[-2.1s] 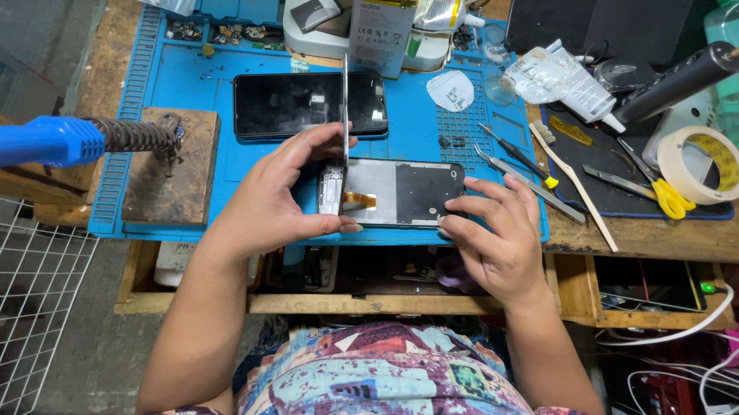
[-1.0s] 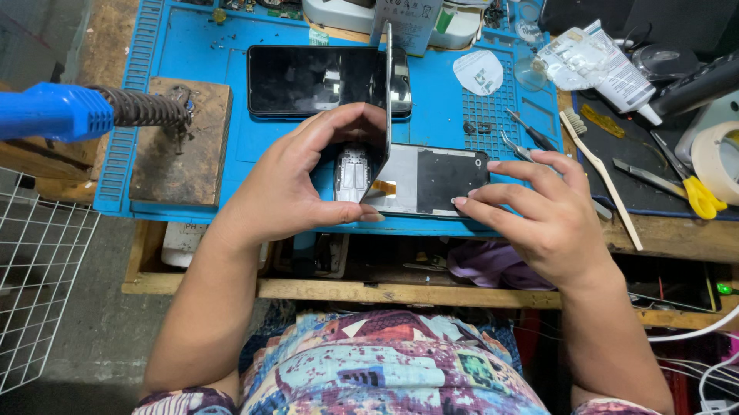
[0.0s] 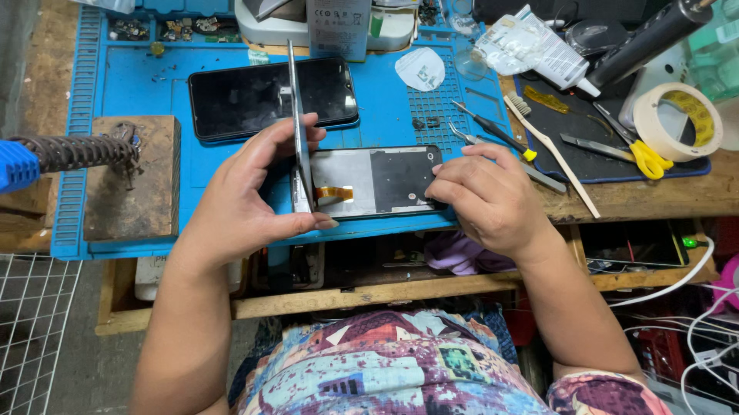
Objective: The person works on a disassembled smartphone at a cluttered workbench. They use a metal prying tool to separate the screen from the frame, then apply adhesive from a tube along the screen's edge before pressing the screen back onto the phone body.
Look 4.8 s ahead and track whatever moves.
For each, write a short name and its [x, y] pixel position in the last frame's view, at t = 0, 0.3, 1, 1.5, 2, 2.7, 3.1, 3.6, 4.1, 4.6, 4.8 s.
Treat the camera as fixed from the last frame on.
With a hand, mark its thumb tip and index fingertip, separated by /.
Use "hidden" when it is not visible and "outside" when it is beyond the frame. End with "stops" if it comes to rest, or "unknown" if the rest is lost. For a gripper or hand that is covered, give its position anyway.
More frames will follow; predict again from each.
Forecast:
black phone screen panel: [299, 127] [298, 128] [305, 121] [318, 127] [316, 122] [307, 124] [309, 117] [293, 101] [290, 105] [298, 103] [300, 100]
wide wooden drawer: [335, 277] [335, 277] [325, 273] [326, 283] [324, 289] [334, 279] stops
left hand: [326, 227]/[310, 119] [323, 227]/[310, 121] [327, 225]/[311, 119] [332, 220]/[315, 130] [325, 207]/[311, 125] [324, 201]/[304, 115] [327, 207]/[307, 114] [325, 207]/[309, 115] [323, 208]/[312, 113] [326, 211]/[315, 115] [329, 207]/[317, 111]
right hand: [450, 191]/[433, 186] [442, 188]/[450, 178] [419, 312]/[406, 293] [379, 341]/[390, 310] [381, 369]/[390, 333] [417, 291]/[414, 272] [416, 259]/[435, 209] [409, 210]/[408, 180] [393, 238]/[392, 210] [563, 277]/[550, 237] outside

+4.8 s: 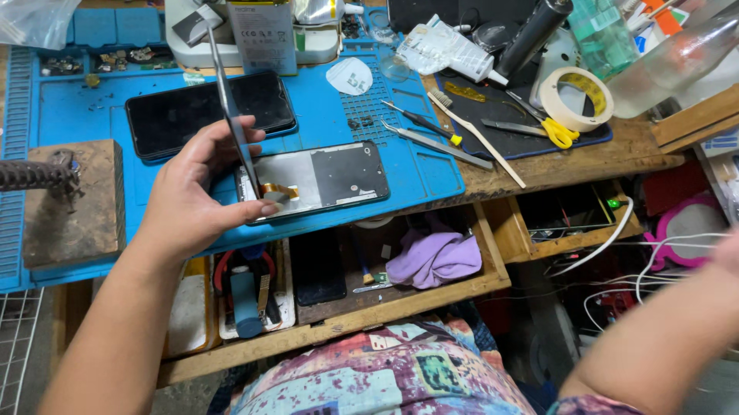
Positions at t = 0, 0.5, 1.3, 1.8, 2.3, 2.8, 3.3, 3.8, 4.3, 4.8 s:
black phone screen panel: [233, 113] [239, 109] [250, 124] [258, 127] [260, 123] [248, 121] stops
right hand: [647, 220]/[639, 206] [672, 211]/[674, 199] [406, 133]/[404, 122] [541, 101]/[545, 87] [639, 179]/[633, 171] [640, 176]/[645, 161] [559, 230]/[579, 206] [534, 241]/[547, 214] [561, 233]/[538, 220] [598, 234]/[602, 223]

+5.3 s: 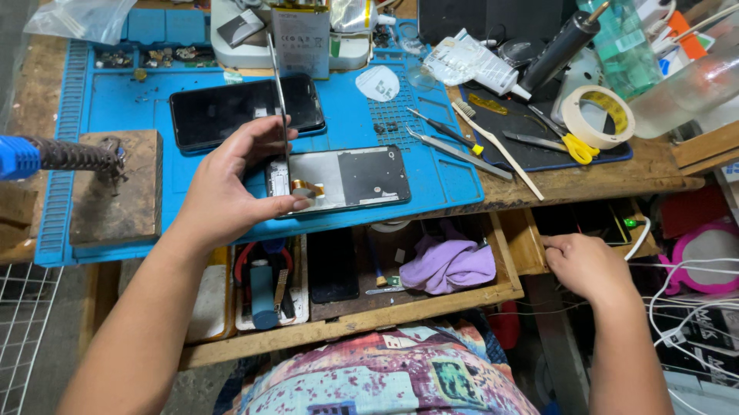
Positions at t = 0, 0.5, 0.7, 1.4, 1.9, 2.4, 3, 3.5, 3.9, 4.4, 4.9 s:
right hand: [555, 251]/[542, 241] [464, 271]/[441, 257] [403, 281]/[377, 267] [347, 202]/[342, 123] [366, 221]/[349, 137] [368, 218]/[351, 139] [371, 218]/[354, 143] [371, 217]/[355, 144] [371, 217]/[354, 146] stops

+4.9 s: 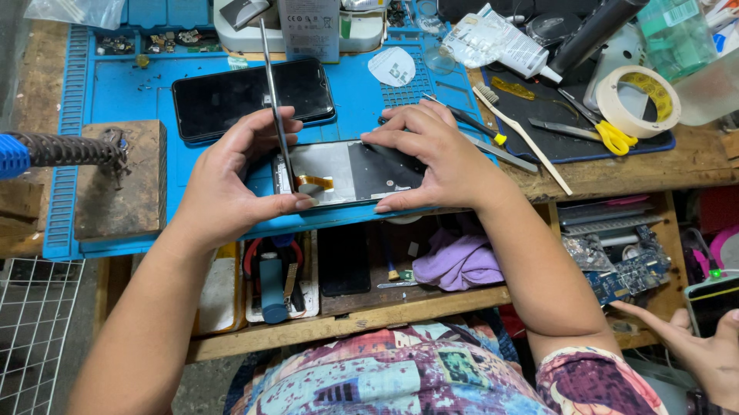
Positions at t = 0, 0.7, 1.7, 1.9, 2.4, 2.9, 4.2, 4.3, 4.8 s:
black phone screen panel: [277, 106] [282, 108] [295, 116] [303, 121] [306, 122] [310, 119] [319, 121] stops
metal tweezers: [500, 154] [500, 154] [500, 154] [500, 154] [500, 154] [433, 118] [463, 118] [463, 117] [455, 154]
right hand: [383, 215]/[367, 142] [380, 216]/[365, 140] [377, 218]/[359, 146] [377, 216]/[357, 144] [382, 214]/[374, 162] [428, 104]/[434, 95] [462, 138]/[457, 117] [466, 140]/[456, 114] [470, 169]/[456, 157]

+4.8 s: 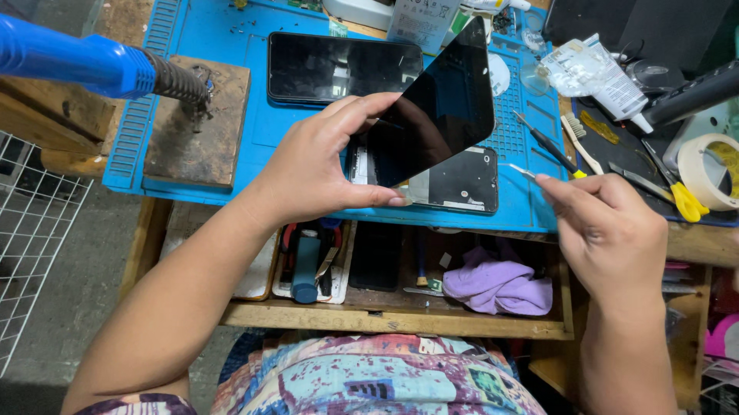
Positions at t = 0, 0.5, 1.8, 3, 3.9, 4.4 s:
metal tweezers: [531, 175] [525, 177] [562, 147] stops
small white tube cap: [643, 123] [643, 123] hidden [650, 115] [628, 127] [638, 132]
right hand: [555, 197]/[547, 182] [541, 191]/[547, 185] [603, 137]/[604, 124] [645, 126]/[658, 104] [624, 132]/[642, 114] [627, 140]/[644, 112]

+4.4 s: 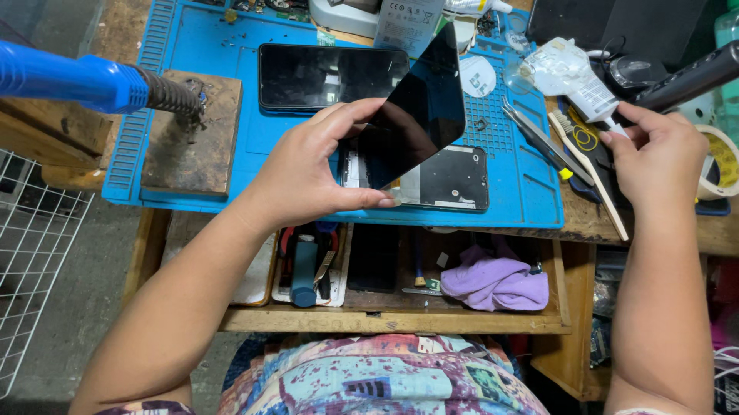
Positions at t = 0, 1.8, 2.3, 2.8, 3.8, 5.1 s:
black phone screen panel: [413, 113] [413, 115] [423, 127] [420, 129] [437, 145] [433, 135]
white adhesive tube: [584, 86] [680, 25] [641, 77] [497, 89] [444, 86] [451, 80]
small white tube cap: [618, 129] [506, 160] stops
left hand: [389, 206]/[382, 100] [387, 211]/[380, 101] [383, 206]/[388, 104] [385, 211]/[384, 104] [392, 218]/[391, 113] [392, 214]/[389, 114]
right hand: [610, 138]/[624, 111] [640, 74]/[707, 25] [659, 68]/[637, 32] [454, 110]/[447, 89] [440, 103]/[422, 86] [414, 128]/[419, 94]

